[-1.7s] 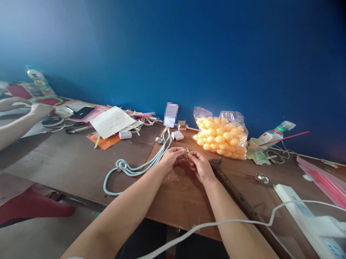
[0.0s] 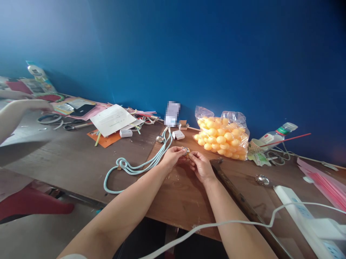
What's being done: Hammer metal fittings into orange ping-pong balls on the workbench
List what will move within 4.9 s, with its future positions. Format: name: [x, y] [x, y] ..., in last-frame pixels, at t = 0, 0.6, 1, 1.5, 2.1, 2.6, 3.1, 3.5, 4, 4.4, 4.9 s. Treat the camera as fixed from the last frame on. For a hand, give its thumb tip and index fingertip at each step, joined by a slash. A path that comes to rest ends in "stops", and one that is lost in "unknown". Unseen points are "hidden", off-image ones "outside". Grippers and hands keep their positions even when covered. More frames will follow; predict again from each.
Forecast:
claw hammer with long wooden handle: [239, 199] [239, 199] [239, 199] [239, 199] [239, 199] [239, 199] [239, 199] [239, 199] [239, 199] [233, 196] [217, 194]
left hand: [188, 148]/[186, 150] [189, 149]/[186, 150] [189, 149]/[186, 150] [189, 149]/[186, 150] [188, 149]/[186, 151] [189, 150]/[187, 151] [186, 149]/[187, 150] [185, 148]/[186, 150] [181, 145]/[183, 148] [183, 148]/[185, 149] [184, 149]/[186, 149]
right hand: [189, 154]/[191, 155] [189, 154]/[191, 155] [189, 154]/[191, 155] [188, 154]/[190, 155] [190, 152]/[191, 155] [188, 153]/[192, 155] [193, 150]/[191, 154] [191, 152]/[192, 154] [214, 163]/[217, 158] [221, 179]/[223, 181] [202, 171]/[201, 179]

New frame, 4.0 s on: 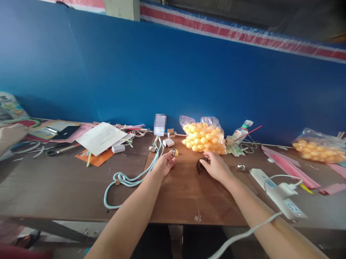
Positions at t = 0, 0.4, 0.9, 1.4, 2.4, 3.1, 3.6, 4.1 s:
claw hammer with long wooden handle: [223, 183] [220, 182] [205, 179] [202, 180] [221, 179] [225, 181] stops
small key-like metal fitting: hidden hidden hidden hidden [176, 154] [177, 153] [183, 157] [183, 153]
right hand: [201, 160]/[203, 155] [210, 173]/[212, 175] [193, 167]/[194, 175] [192, 169]/[197, 177] [215, 173]/[215, 170] [179, 155]/[178, 156] [179, 156]/[182, 158] [183, 153]/[184, 155]

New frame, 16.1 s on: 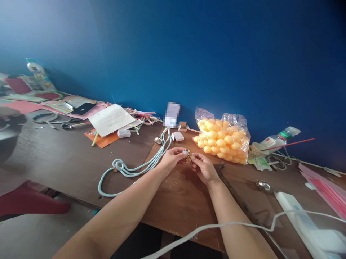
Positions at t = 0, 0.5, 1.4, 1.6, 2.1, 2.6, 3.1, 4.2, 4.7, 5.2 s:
claw hammer with long wooden handle: [239, 201] [239, 201] [239, 201] [239, 201] [239, 201] [239, 201] [239, 201] [239, 201] [238, 199] [230, 200]
left hand: [190, 152]/[188, 150] [190, 152]/[188, 150] [190, 152]/[188, 150] [190, 152]/[188, 150] [190, 153]/[188, 151] [190, 153]/[188, 151] [189, 152]/[188, 151] [184, 149]/[185, 152] [181, 147]/[183, 152] [186, 151]/[186, 153]
right hand: [191, 157]/[191, 158] [191, 157]/[192, 158] [191, 157]/[191, 157] [191, 157]/[192, 157] [190, 157]/[192, 158] [190, 157]/[191, 155] [190, 156]/[191, 155] [200, 148]/[199, 150] [224, 186]/[230, 184] [215, 180]/[215, 187]

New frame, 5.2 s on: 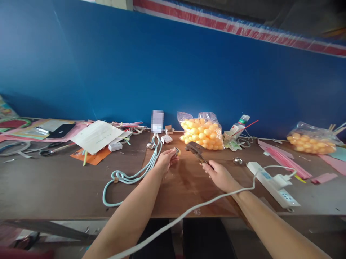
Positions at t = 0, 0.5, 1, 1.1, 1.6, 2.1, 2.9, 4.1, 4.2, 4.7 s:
claw hammer with long wooden handle: [216, 173] [207, 172] [207, 174] [207, 174] [222, 174] [224, 176] stops
small yellow-orange piece with shiny metal top: [177, 151] [177, 151] [177, 152] [176, 152] [168, 148] [167, 148] [170, 148] [172, 148] stops
left hand: [177, 149]/[177, 151] [176, 148]/[176, 151] [174, 149]/[176, 151] [174, 149]/[176, 151] [167, 144]/[166, 146] [167, 145]/[166, 146] [168, 146]/[167, 147] [169, 147]/[169, 148] [169, 147]/[169, 148] [171, 148]/[172, 149]
right hand: [204, 164]/[205, 171] [194, 163]/[196, 170] [195, 165]/[195, 171] [195, 165]/[195, 172] [216, 171]/[218, 171] [188, 161]/[186, 160] [176, 151]/[177, 152] stops

